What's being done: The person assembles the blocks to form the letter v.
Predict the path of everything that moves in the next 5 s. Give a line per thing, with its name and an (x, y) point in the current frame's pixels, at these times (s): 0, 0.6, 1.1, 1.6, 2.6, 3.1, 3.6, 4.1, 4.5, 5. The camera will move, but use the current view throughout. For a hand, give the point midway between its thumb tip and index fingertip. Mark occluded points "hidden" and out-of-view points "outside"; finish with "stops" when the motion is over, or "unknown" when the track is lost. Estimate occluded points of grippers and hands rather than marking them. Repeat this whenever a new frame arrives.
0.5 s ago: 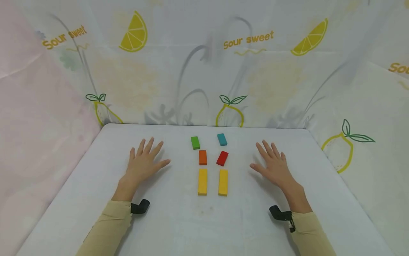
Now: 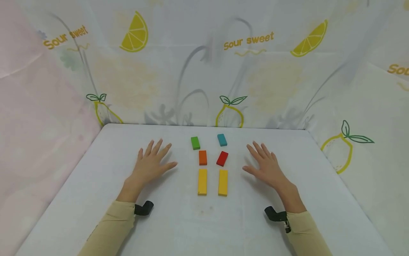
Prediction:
right hand: (242, 157) (236, 162) (232, 166) (226, 172) (219, 184) unknown

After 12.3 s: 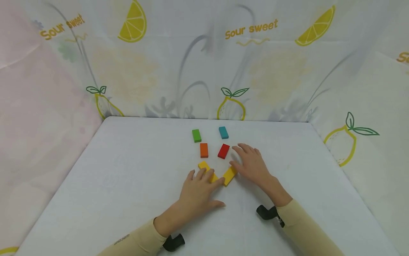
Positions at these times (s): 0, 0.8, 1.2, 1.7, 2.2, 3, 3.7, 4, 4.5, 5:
red block: (224, 151) (224, 151) (224, 151) (223, 151) (223, 150) (224, 150) (228, 150) (231, 150) (237, 150) (240, 150)
right hand: (228, 155) (227, 151) (224, 150) (221, 150) (219, 153) (220, 153) (225, 152) (228, 153) (233, 152) (237, 152)

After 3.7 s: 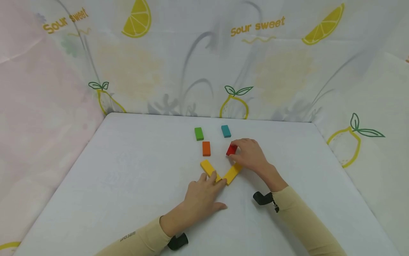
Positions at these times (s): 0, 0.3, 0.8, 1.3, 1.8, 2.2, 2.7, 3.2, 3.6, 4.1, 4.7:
red block: (231, 149) (235, 149) (240, 149) (243, 149) (244, 151) (245, 152) (245, 154) (245, 156) stops
right hand: (227, 151) (231, 152) (236, 151) (240, 151) (241, 153) (242, 155) (242, 157) stops

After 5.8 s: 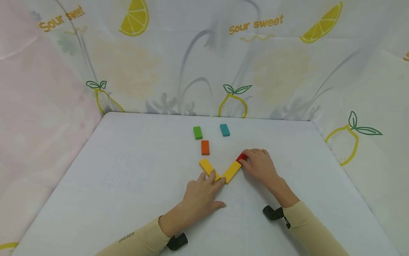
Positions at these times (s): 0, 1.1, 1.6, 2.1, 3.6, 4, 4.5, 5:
right hand: (238, 159) (239, 159) (238, 159) (239, 158) (231, 140) (229, 139) (227, 135) (224, 134)

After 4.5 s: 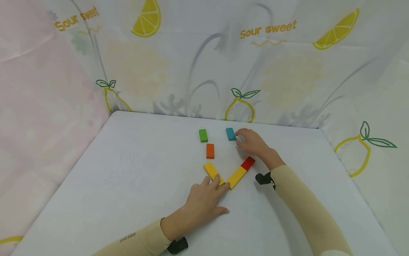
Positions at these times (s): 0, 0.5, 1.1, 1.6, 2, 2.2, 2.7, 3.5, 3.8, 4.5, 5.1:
teal block: (231, 134) (231, 134) (230, 134) (231, 134) (231, 134) (231, 134) (231, 135) (234, 137) (237, 137) (244, 138) (247, 140)
right hand: (233, 139) (230, 138) (229, 135) (229, 135) (229, 136) (230, 136) (228, 137) (231, 139) (234, 140) (242, 139) (244, 143)

